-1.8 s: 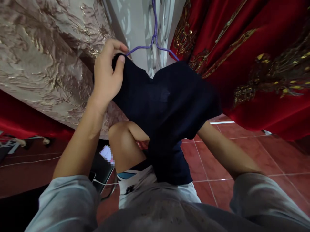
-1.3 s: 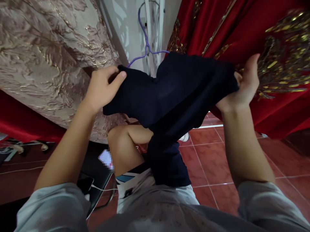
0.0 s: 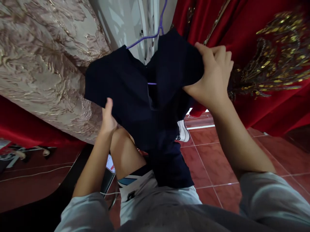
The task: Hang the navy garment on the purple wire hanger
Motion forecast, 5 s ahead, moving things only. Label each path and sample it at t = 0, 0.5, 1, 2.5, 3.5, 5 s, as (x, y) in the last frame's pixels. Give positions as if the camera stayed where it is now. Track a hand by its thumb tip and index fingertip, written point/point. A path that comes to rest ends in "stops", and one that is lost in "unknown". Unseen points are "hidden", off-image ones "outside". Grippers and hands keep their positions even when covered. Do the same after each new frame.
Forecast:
navy garment: (153, 113) (153, 120) (155, 122) (148, 119) (156, 121) (157, 115)
purple wire hanger: (157, 48) (155, 72) (156, 71) (153, 61) (154, 70) (155, 71)
right hand: (184, 80)/(199, 45) (188, 109)/(190, 81) (192, 110)/(198, 86) (178, 102)/(191, 79) (194, 105)/(197, 79) (158, 129)/(156, 136)

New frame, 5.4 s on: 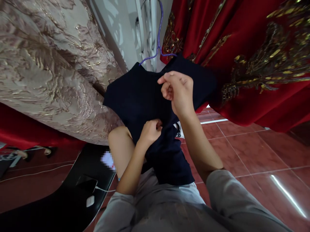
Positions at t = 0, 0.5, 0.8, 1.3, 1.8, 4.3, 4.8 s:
navy garment: (156, 111) (157, 113) (156, 118) (162, 137) (165, 139) (161, 136) (142, 136)
purple wire hanger: (158, 59) (158, 59) (158, 59) (158, 59) (158, 59) (119, 76) (104, 111)
left hand: (160, 127)/(163, 126) (152, 76)/(152, 77) (104, 88)/(107, 89) (151, 109)/(154, 110) (149, 126)/(145, 128) (136, 97)/(133, 93) (99, 115)/(105, 118)
right hand: (167, 65)/(158, 82) (160, 90)/(159, 100) (149, 108)/(149, 115) (167, 122)/(170, 117) (171, 108)/(176, 112) unknown

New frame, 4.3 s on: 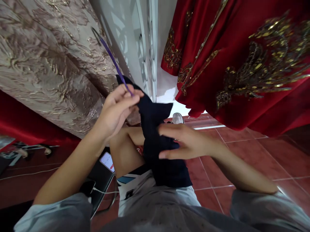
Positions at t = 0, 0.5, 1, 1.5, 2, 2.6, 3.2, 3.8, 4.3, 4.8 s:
navy garment: (157, 135) (142, 136) (148, 120) (156, 118) (159, 116) (158, 116) (155, 115) (154, 118) (153, 118) (161, 115)
purple wire hanger: (124, 82) (108, 112) (126, 76) (143, 74) stops
left hand: (137, 100)/(135, 97) (104, 115)/(108, 119) (114, 89)/(95, 64) (142, 119)/(143, 111) (149, 131)/(140, 123) (149, 131)/(126, 123) (154, 127)/(154, 129) (149, 92)/(150, 92) (151, 93)/(151, 97) (125, 108)/(126, 112)

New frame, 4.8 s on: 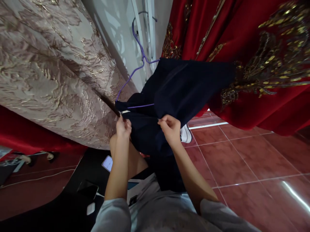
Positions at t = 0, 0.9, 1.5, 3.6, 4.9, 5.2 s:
navy garment: (162, 116) (165, 148) (158, 146) (163, 115) (147, 149) (149, 141)
purple wire hanger: (144, 72) (144, 72) (144, 72) (145, 68) (112, 127) (128, 112)
right hand: (160, 121)/(162, 126) (163, 125)/(164, 124) (149, 115)/(146, 119) unknown

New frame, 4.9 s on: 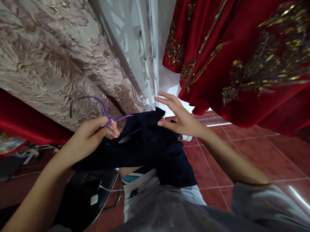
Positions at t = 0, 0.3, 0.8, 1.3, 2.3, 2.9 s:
navy garment: (148, 143) (150, 135) (158, 111) (158, 113) (163, 119) (160, 118)
purple wire hanger: (116, 122) (131, 109) (153, 50) (157, 52) (159, 73) (154, 74)
left hand: (114, 129)/(118, 133) (122, 106)/(120, 97) (146, 112)/(149, 95) (143, 110)/(147, 103) (150, 128)/(155, 130) (153, 132)/(145, 123)
right hand: (159, 129)/(150, 112) (180, 110)/(183, 119) (215, 60)/(208, 69) (212, 68)/(209, 81) (203, 97)/(208, 90) (161, 126)/(164, 138)

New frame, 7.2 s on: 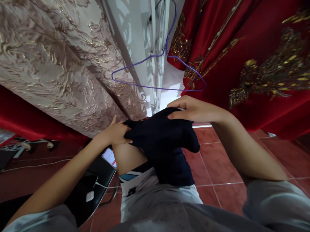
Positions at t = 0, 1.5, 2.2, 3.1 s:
navy garment: (166, 142) (163, 135) (167, 133) (168, 135)
purple wire hanger: (162, 66) (175, 67) (185, 65) (184, 68)
left hand: (133, 140)/(132, 133) (134, 131)/(128, 133) (126, 115)/(122, 116) (127, 136)/(114, 141)
right hand: (170, 116)/(172, 121) (172, 93)/(174, 96) (184, 99)/(191, 105) (182, 99)/(192, 104)

